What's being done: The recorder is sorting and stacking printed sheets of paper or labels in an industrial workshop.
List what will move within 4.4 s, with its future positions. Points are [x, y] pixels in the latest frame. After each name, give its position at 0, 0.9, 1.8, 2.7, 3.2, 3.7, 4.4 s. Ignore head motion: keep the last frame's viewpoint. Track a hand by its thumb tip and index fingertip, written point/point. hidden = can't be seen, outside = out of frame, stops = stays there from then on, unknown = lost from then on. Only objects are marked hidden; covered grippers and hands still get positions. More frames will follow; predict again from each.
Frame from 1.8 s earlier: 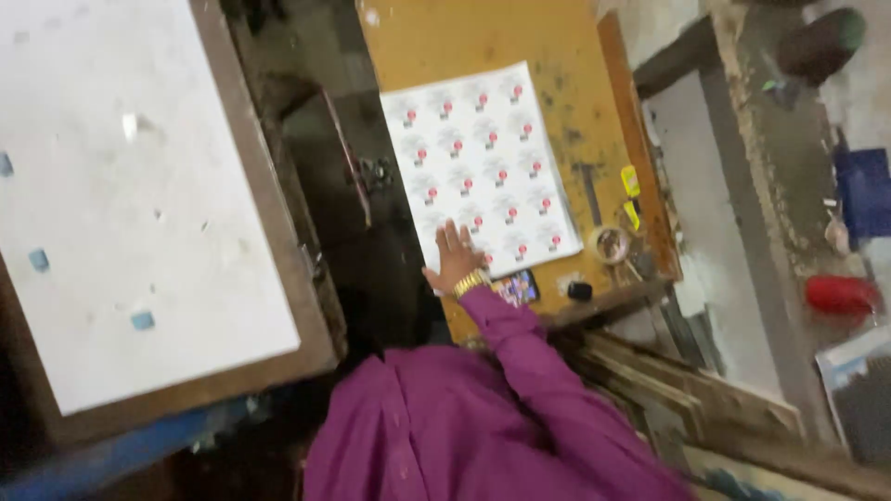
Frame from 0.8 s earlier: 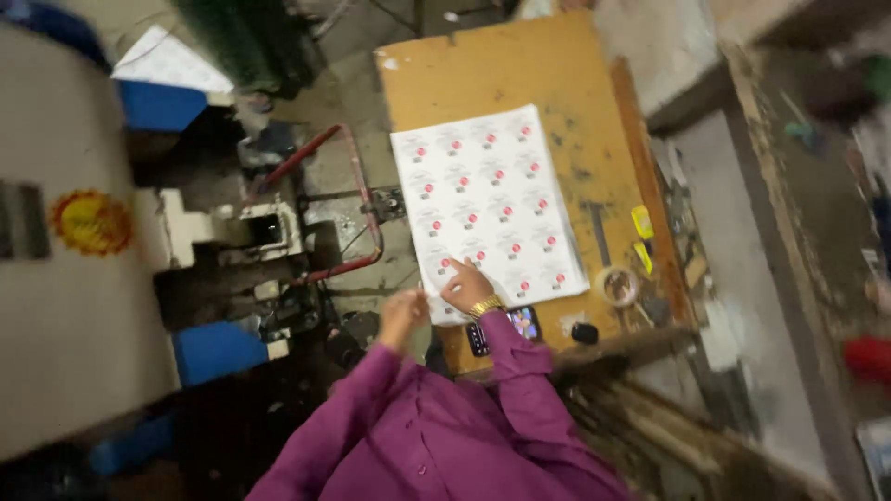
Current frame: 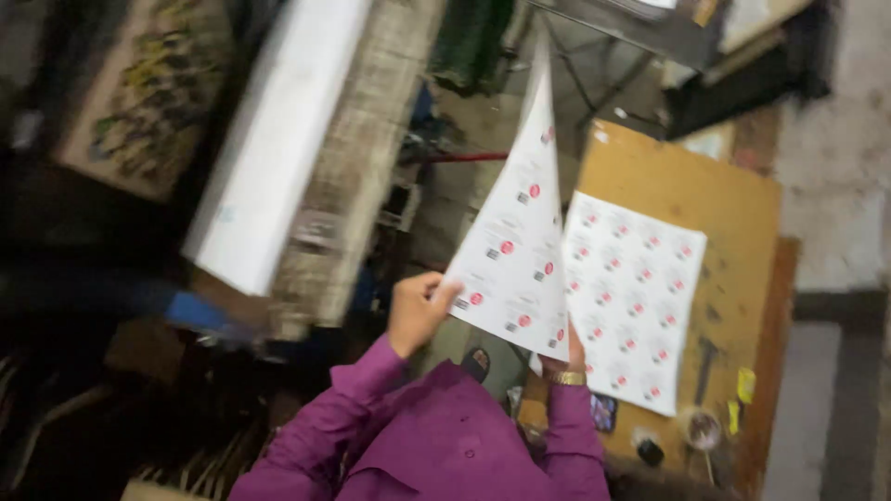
printed label sheet: [518, 250] [314, 129] hidden hidden hidden hidden hidden
printed label sheet: [629, 302] [629, 302] [616, 285] [423, 144] [359, 142] hidden hidden
printed label sheet: hidden hidden hidden [621, 298] [621, 298] [621, 298] [613, 281]
left hand: [452, 282]/[451, 291] [239, 210]/[236, 199] [539, 335]/[540, 340] [330, 227]/[336, 236] [262, 208]/[258, 212] [367, 289]/[375, 288] [538, 341]/[536, 344]
right hand: [562, 319]/[557, 299] [484, 267]/[486, 247] [582, 351]/[598, 338] [489, 238]/[486, 217] [410, 212]/[411, 185] [525, 344]/[553, 322] [610, 351]/[653, 352]

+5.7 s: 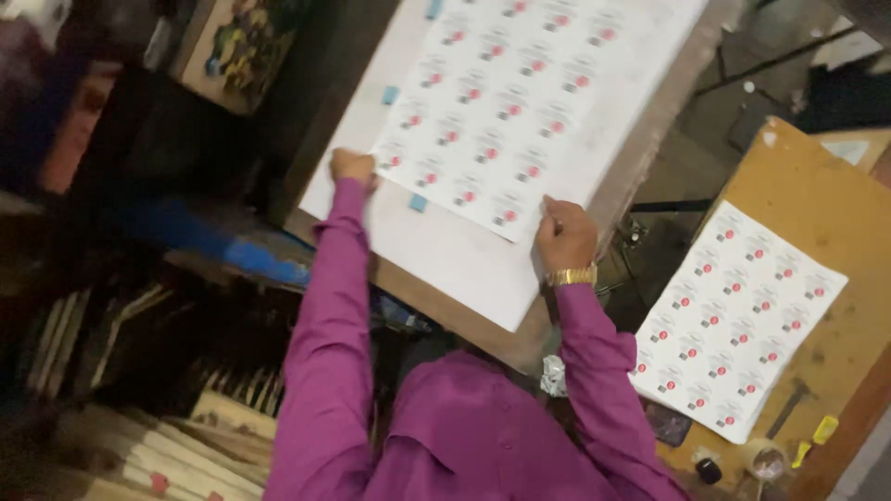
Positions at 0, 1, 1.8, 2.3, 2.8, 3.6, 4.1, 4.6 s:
printed label sheet: [734, 320] [734, 320] [737, 343] [748, 346] [748, 346] [692, 314] [707, 283] [555, 125]
left hand: [373, 159]/[369, 161] [599, 355]/[585, 343] [607, 349]/[597, 324] [578, 360]/[579, 349] [574, 347]/[574, 348] [570, 332]/[568, 329] [661, 334]/[664, 327] [431, 167]/[420, 168]
right hand: [557, 218]/[555, 200] [658, 403]/[682, 390] [726, 421]/[766, 433] [628, 347]/[676, 346] [623, 354]/[641, 332] [686, 408]/[693, 400] [658, 374]/[666, 345] [585, 236]/[601, 209]

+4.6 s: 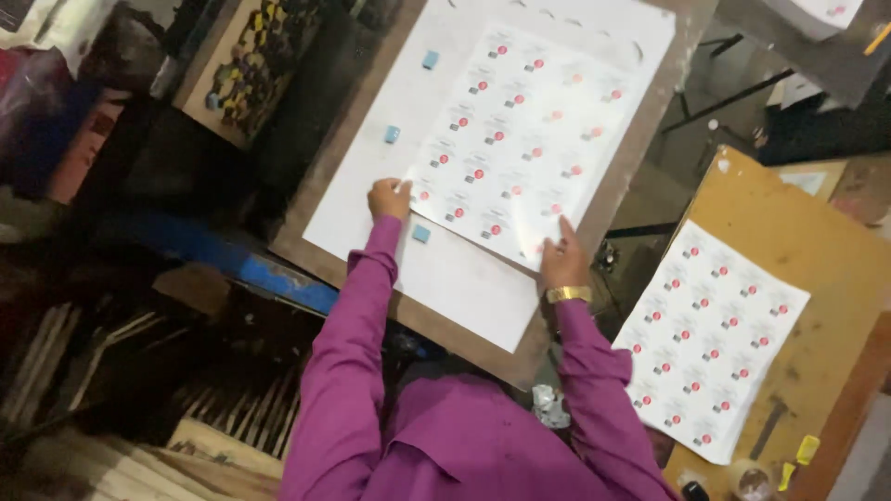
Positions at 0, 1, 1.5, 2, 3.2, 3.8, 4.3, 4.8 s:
printed label sheet: [710, 341] [710, 341] [721, 346] [649, 271] hidden hidden hidden hidden
printed label sheet: hidden hidden hidden [692, 325] [692, 325] [675, 328] [705, 335] [559, 169]
left hand: [410, 183]/[400, 185] [562, 384]/[563, 380] [605, 366]/[602, 364] [582, 314]/[581, 316] [382, 255]/[391, 257] [572, 342]/[564, 355] [639, 347]/[638, 343] [446, 228]/[448, 237]
right hand: [550, 243]/[564, 219] [570, 360]/[598, 342] [668, 410]/[692, 404] [637, 351]/[635, 326] [594, 342]/[633, 329] [616, 397]/[625, 399] [669, 407]/[688, 400] [604, 273]/[604, 250]

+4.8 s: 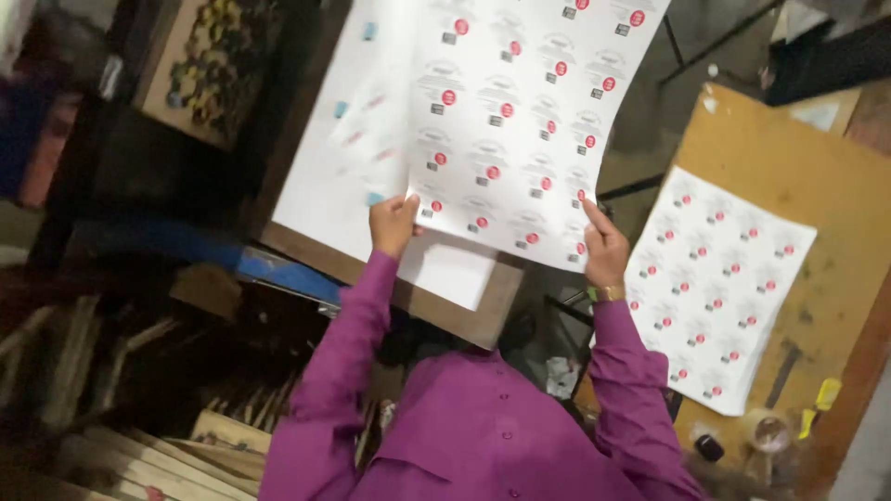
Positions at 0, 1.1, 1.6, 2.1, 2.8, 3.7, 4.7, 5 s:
printed label sheet: [522, 118] hidden hidden [283, 16] hidden hidden hidden hidden
printed label sheet: [710, 289] [710, 289] [663, 276] [610, 229] [463, 90] hidden hidden hidden
printed label sheet: hidden hidden hidden [696, 289] [696, 289] [696, 289] [575, 241] [487, 110]
left hand: [418, 198]/[423, 208] [531, 332]/[530, 324] [595, 331]/[593, 331] [576, 282]/[580, 281] [362, 146]/[353, 149] [558, 353]/[560, 353] [533, 269]/[536, 273] [385, 186]/[383, 196]
right hand: [589, 227]/[587, 203] [574, 324]/[610, 303] [622, 339]/[640, 325] [623, 332]/[629, 309] [488, 178]/[500, 152] [581, 330]/[605, 303] [633, 324]/[635, 300] [548, 213]/[545, 192]

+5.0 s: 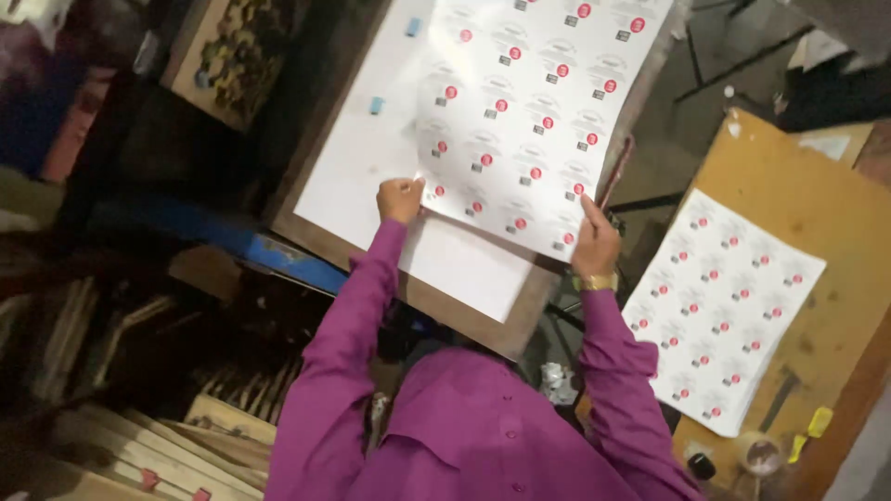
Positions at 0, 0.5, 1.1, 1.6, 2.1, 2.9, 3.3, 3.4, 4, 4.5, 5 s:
printed label sheet: [529, 111] [442, 101] hidden hidden hidden hidden hidden hidden hidden hidden hidden
printed label sheet: [720, 312] [720, 312] [720, 312] [711, 313] [665, 258] [454, 108] hidden hidden hidden hidden hidden
printed label sheet: hidden hidden hidden hidden [707, 307] [707, 307] [707, 307] [707, 307] [693, 301] [678, 274] [530, 109]
left hand: [423, 180]/[419, 190] [323, 152]/[322, 151] [556, 340]/[555, 337] [600, 330]/[595, 335] [612, 300]/[612, 294] [347, 158]/[340, 157] [453, 242]/[453, 243] [528, 294]/[530, 290] [602, 335]/[595, 334] [626, 314]/[624, 308] [414, 164]/[409, 170]
right hand: [588, 221]/[587, 199] [534, 215]/[533, 193] [580, 336]/[609, 320] [664, 393]/[682, 388] [647, 341]/[648, 319] [504, 209]/[507, 189] [599, 325]/[642, 310] [597, 338]/[635, 321] [655, 398]/[659, 403] [650, 371]/[659, 348] [562, 210]/[567, 184]

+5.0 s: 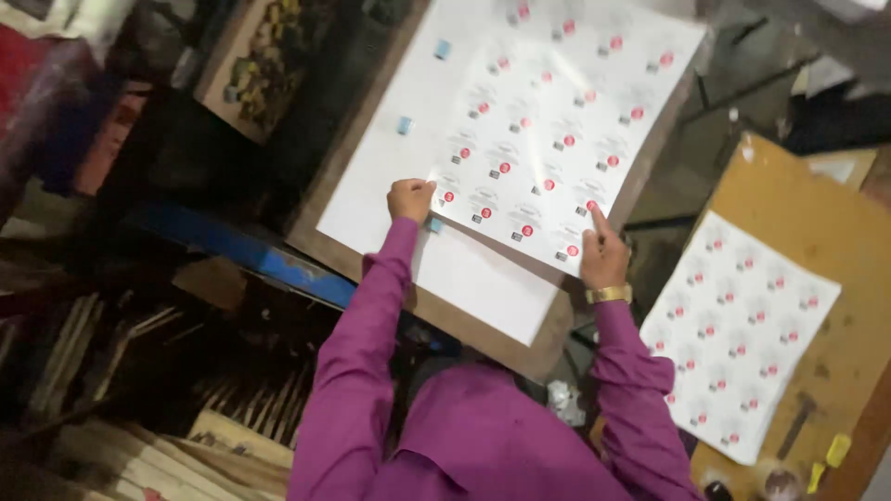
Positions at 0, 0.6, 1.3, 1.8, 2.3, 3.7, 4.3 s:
printed label sheet: [554, 128] [445, 103] hidden hidden hidden hidden hidden
printed label sheet: [735, 334] [735, 334] [735, 334] [704, 318] [583, 159] hidden hidden
printed label sheet: hidden hidden hidden [731, 357] [731, 357] [731, 357] [674, 311]
left hand: [432, 180]/[426, 186] [362, 186]/[361, 173] [605, 372]/[605, 367] [656, 334]/[655, 332] [476, 218]/[476, 232] [600, 385]/[603, 378] [655, 333]/[653, 329]
right hand: [585, 230]/[590, 204] [616, 297]/[625, 273] [614, 358]/[644, 339] [683, 412]/[694, 405] [636, 269]/[635, 241] [609, 359]/[642, 343] [686, 412]/[705, 405]

